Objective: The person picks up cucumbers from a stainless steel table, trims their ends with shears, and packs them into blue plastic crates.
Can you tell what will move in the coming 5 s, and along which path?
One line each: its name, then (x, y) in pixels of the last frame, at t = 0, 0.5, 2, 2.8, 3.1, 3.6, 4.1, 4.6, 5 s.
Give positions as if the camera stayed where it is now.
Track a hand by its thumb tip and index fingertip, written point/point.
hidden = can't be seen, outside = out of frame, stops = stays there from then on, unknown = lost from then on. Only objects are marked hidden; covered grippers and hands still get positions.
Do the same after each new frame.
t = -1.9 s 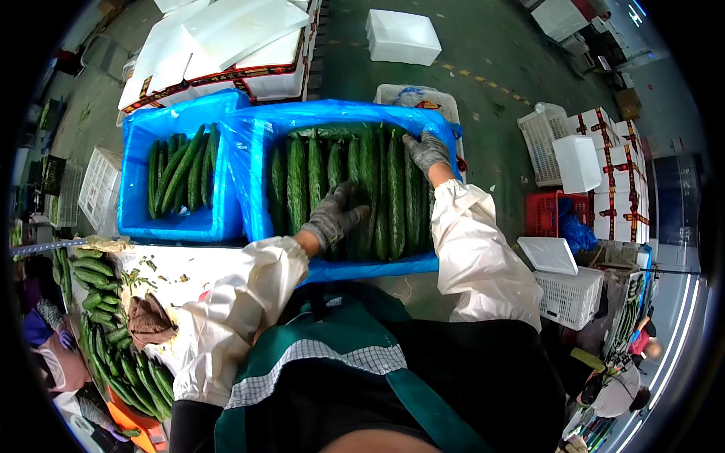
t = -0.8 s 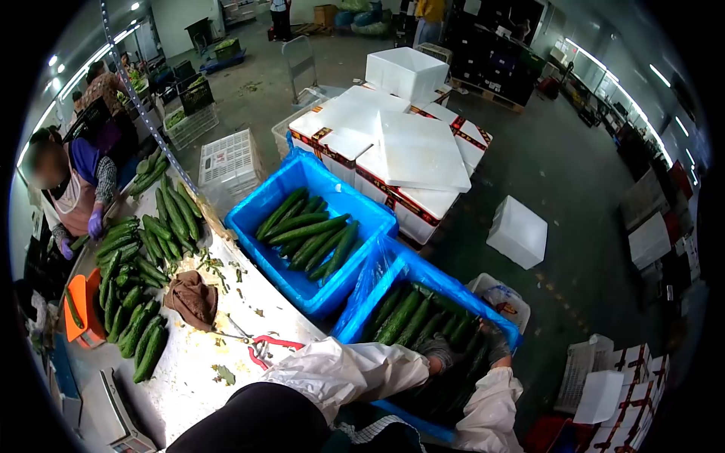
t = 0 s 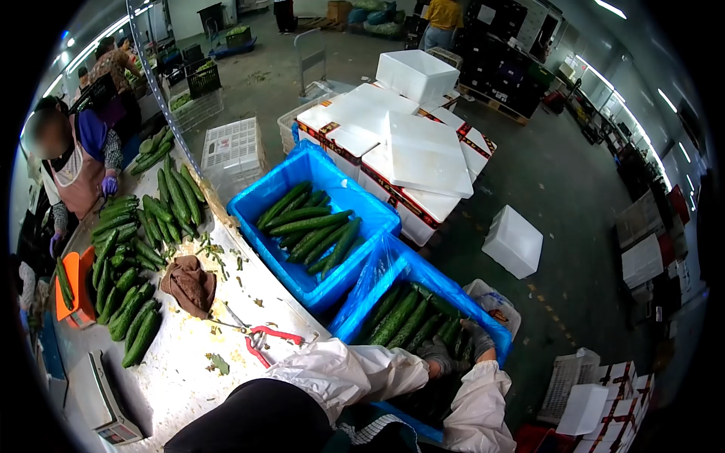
bunch of green cucumbers: (457, 362) (459, 363) (452, 358) (468, 369) (469, 371) (201, 355) (162, 373) (179, 368) (175, 368)
left hand: (468, 367)/(433, 336) (465, 364)/(431, 333) (458, 365)/(454, 338) (467, 386)/(469, 336) (464, 390)/(466, 318) (195, 384)/(180, 291) (159, 365)/(161, 335) (173, 358)/(180, 332) (174, 353)/(172, 330)
right hand: (472, 326)/(474, 314) (471, 328)/(474, 315) (464, 340)/(477, 319) (473, 387)/(492, 355) (470, 389)/(505, 344) (213, 371)/(220, 314) (166, 347)/(171, 344) (192, 348)/(197, 345) (186, 372)/(189, 350)

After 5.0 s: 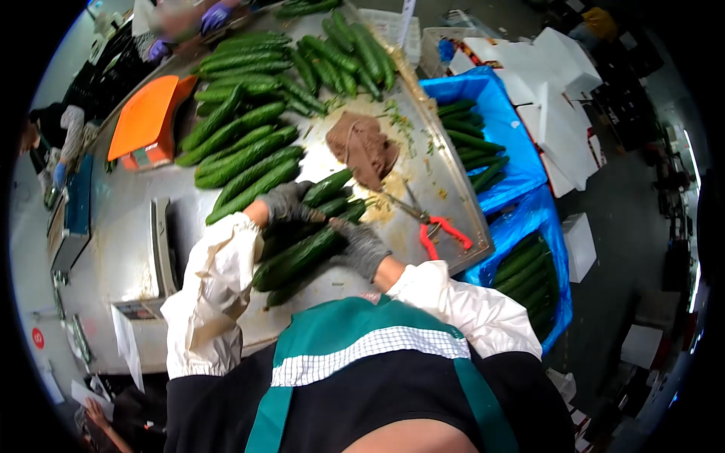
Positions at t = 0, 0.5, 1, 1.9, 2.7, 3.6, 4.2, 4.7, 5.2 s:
red-handled shears: (427, 221) (427, 221) (425, 220) (393, 235) (385, 221) (387, 217) (387, 217) (393, 211) (391, 228)
left hand: (324, 219)/(315, 190) (295, 194)/(292, 185) (306, 197)/(298, 174) (296, 209)/(282, 190) (295, 208)/(282, 187) (290, 201)/(280, 185) (318, 228)/(309, 204) (315, 224)/(305, 204) (322, 217)/(312, 196)
right hand: (327, 246)/(331, 219) (362, 239)/(363, 243) (417, 258)/(432, 227) (401, 254)/(389, 241) (385, 237)/(375, 229) (386, 224)/(387, 232) (385, 228)/(389, 233) (391, 225)/(394, 229) (388, 244)/(392, 243)

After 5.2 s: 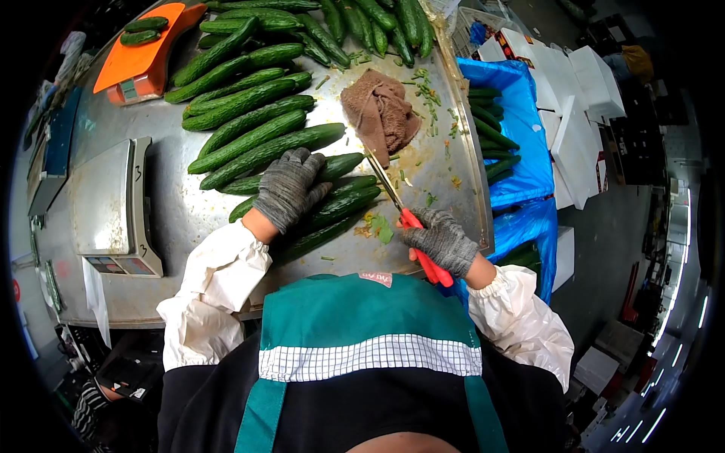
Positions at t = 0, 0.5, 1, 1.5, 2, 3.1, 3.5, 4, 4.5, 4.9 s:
red-handled shears: (406, 214) (401, 212) (430, 235) (415, 221) (415, 219) (411, 219) (426, 238) (414, 235) (424, 241) (411, 251)
left hand: (327, 185)/(319, 159) (328, 184)/(323, 156) (317, 174)/(308, 147) (311, 177)/(306, 145) (334, 206)/(340, 180) (345, 215)/(336, 190) (343, 212)/(336, 187) (343, 213)/(335, 187) (344, 213)/(335, 187) (338, 217)/(333, 187)
right hand: (400, 232)/(402, 230) (398, 228)/(399, 230) (428, 249)/(428, 250) (412, 236)/(415, 242) (412, 234)/(413, 235) (407, 234)/(407, 233) (426, 255)/(417, 253) (410, 252)/(408, 251) (419, 258)/(420, 262) (407, 266)/(410, 268)

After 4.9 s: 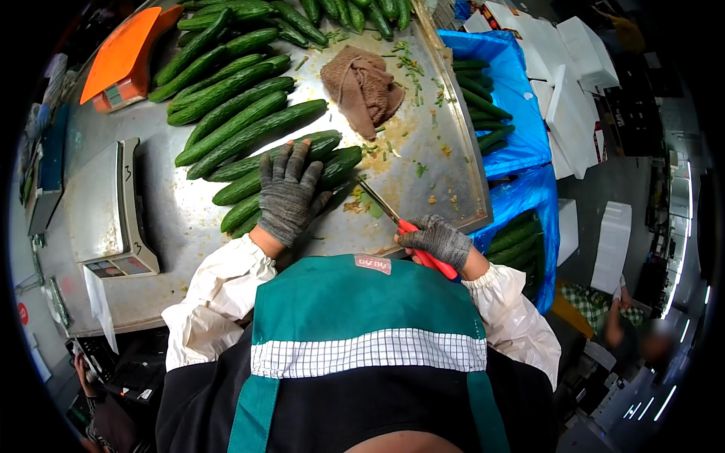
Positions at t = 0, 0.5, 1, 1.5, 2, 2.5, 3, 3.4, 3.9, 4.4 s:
red-handled shears: (402, 224) (397, 221) (439, 211) (428, 178) (418, 178) (419, 183) (428, 176) (428, 178) (418, 181) (417, 178)
left hand: (324, 195)/(316, 164) (324, 196)/(316, 166) (289, 199)/(279, 178) (226, 237)/(221, 220) (228, 234)/(223, 227) (228, 249)/(224, 236) (230, 239)/(227, 234) (227, 239)/(225, 240) (185, 244)/(184, 233) (240, 272)/(233, 260)
right hand: (399, 240)/(403, 242) (395, 236)/(399, 240) (427, 223)/(431, 219) (415, 190)/(438, 170) (408, 194)/(429, 165) (406, 199)/(426, 173) (409, 200)/(429, 173) (410, 200)/(430, 171) (410, 196)/(421, 171) (409, 186)/(423, 162)

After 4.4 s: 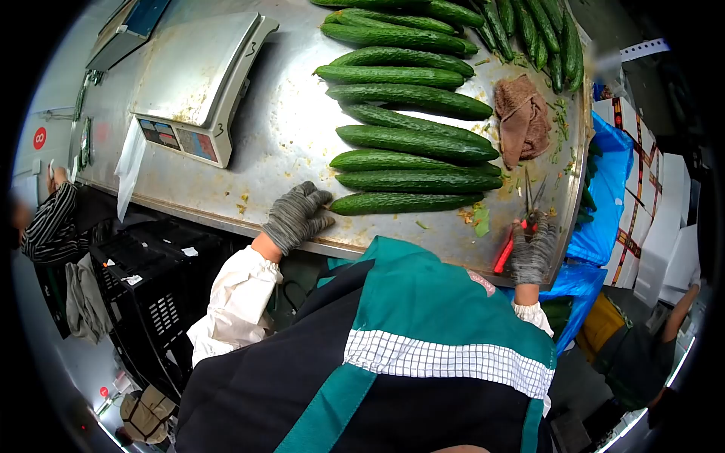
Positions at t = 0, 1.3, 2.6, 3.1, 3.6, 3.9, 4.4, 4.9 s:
bunch of green cucumbers: (413, 164) (413, 164) (406, 154) (409, 160) (416, 144) outside outside outside
left hand: (328, 215)/(327, 199) (299, 81)/(297, 79) (396, 181)/(415, 186) (387, 170)/(404, 165) (392, 152)/(410, 145) outside outside outside
right hand: (516, 225)/(536, 212) (489, 216)/(512, 192) (421, 127)/(445, 111) (422, 152)/(425, 133) (444, 142)/(428, 113) outside outside outside

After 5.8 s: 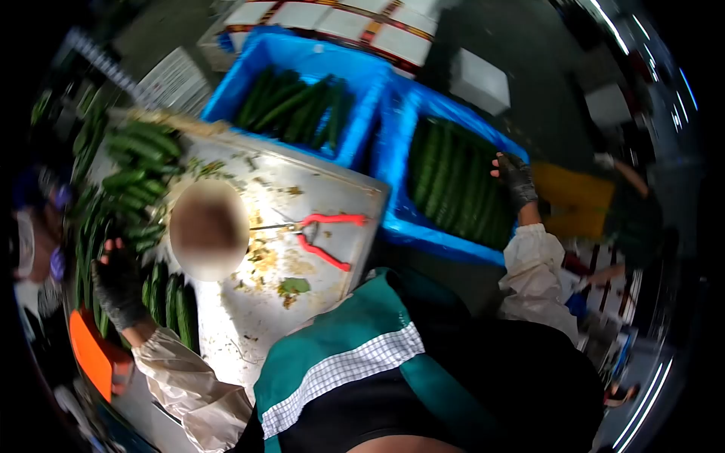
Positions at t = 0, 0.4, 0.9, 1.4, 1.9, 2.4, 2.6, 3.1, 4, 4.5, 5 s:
bunch of green cucumbers: (467, 187) (467, 187) (467, 187) (460, 194) (461, 187) (458, 187) (459, 187) (451, 188) (473, 182) (505, 188) (518, 185)
left hand: (94, 262)/(103, 252) (404, 182)/(405, 193) (434, 189)/(427, 189) (434, 183)/(425, 176) (459, 158)/(429, 129) (451, 144)/(428, 112) (451, 140)/(422, 111) (454, 149)/(441, 134) (486, 162)/(472, 141) (508, 192)/(498, 163) (525, 186)/(518, 153)
right hand: (499, 156)/(496, 155) (505, 206)/(502, 207) (499, 173)/(498, 174) (487, 174)/(500, 171) (485, 155)/(486, 158) (480, 147)/(473, 147) (486, 147)/(480, 146) (491, 149)/(478, 144) (508, 168)/(486, 147) (512, 200)/(507, 166) (493, 187)/(491, 162)

